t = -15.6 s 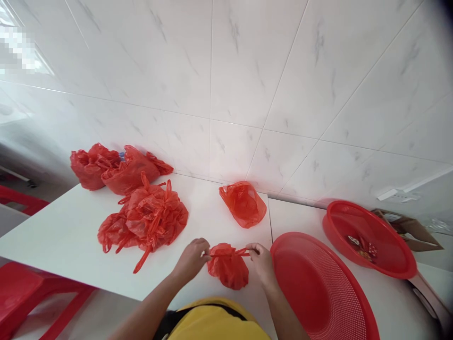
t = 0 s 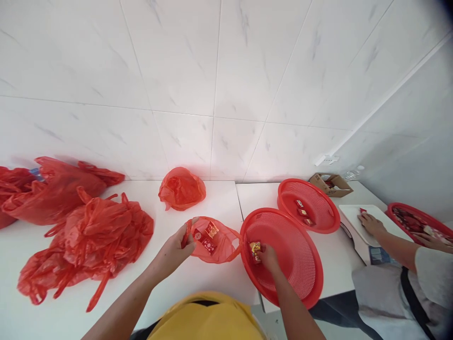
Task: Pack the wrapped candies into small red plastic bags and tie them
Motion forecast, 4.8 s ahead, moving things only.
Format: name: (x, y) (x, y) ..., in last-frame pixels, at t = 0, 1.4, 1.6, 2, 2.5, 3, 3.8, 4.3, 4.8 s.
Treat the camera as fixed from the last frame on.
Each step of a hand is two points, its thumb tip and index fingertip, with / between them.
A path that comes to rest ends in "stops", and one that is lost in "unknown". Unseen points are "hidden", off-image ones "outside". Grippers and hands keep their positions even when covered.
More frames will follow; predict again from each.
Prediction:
small red plastic bag: (213, 241) (206, 239) (197, 237) (188, 250) (189, 249) (195, 278) (192, 280) (199, 277) (195, 267)
handful of red wrapped candies: (207, 237) (200, 238) (194, 238) (189, 252) hidden hidden hidden hidden hidden
gold and red wrapped candies: (256, 250) (165, 245) (163, 251) hidden hidden hidden hidden hidden hidden
left hand: (195, 242)/(197, 219) (185, 241)/(186, 217) (178, 238)/(178, 216) (168, 243)/(171, 223) (160, 240)/(162, 246) (188, 258)/(195, 254) (194, 257)/(200, 247) (195, 263)/(196, 269) (166, 269)/(174, 264)
right hand: (257, 251)/(258, 249) (230, 238)/(234, 238) (222, 233)/(227, 240) (212, 230)/(213, 233) (221, 223)/(221, 229) (189, 258)/(189, 263) (208, 247)/(196, 258) (208, 255)/(201, 249) (223, 242)/(219, 240)

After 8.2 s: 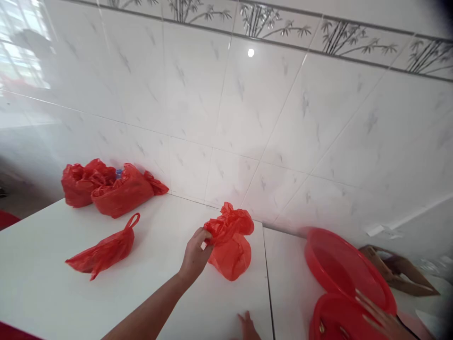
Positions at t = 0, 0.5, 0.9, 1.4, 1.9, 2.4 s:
small red plastic bag: (228, 227) (233, 300) (236, 304) (244, 290) (224, 297) (232, 296)
left hand: (210, 242)/(211, 245) (208, 338)/(216, 322) (209, 299)/(209, 275) (209, 297)/(213, 302) outside (233, 317)/(233, 290)
right hand: (229, 330)/(235, 312) (241, 303)/(238, 293) (253, 316)/(247, 299) (268, 323)/(268, 322) unknown

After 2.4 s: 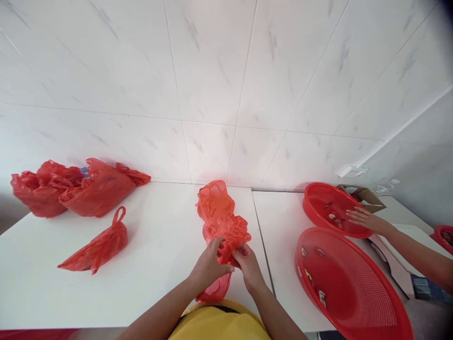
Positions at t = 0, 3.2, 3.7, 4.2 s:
small red plastic bag: (224, 251) (238, 253) stops
handful of small wrapped candies: (312, 275) hidden hidden (311, 238)
left hand: (229, 266)/(227, 247) (218, 252)/(214, 255) (221, 249)/(217, 255) (218, 249)/(214, 252)

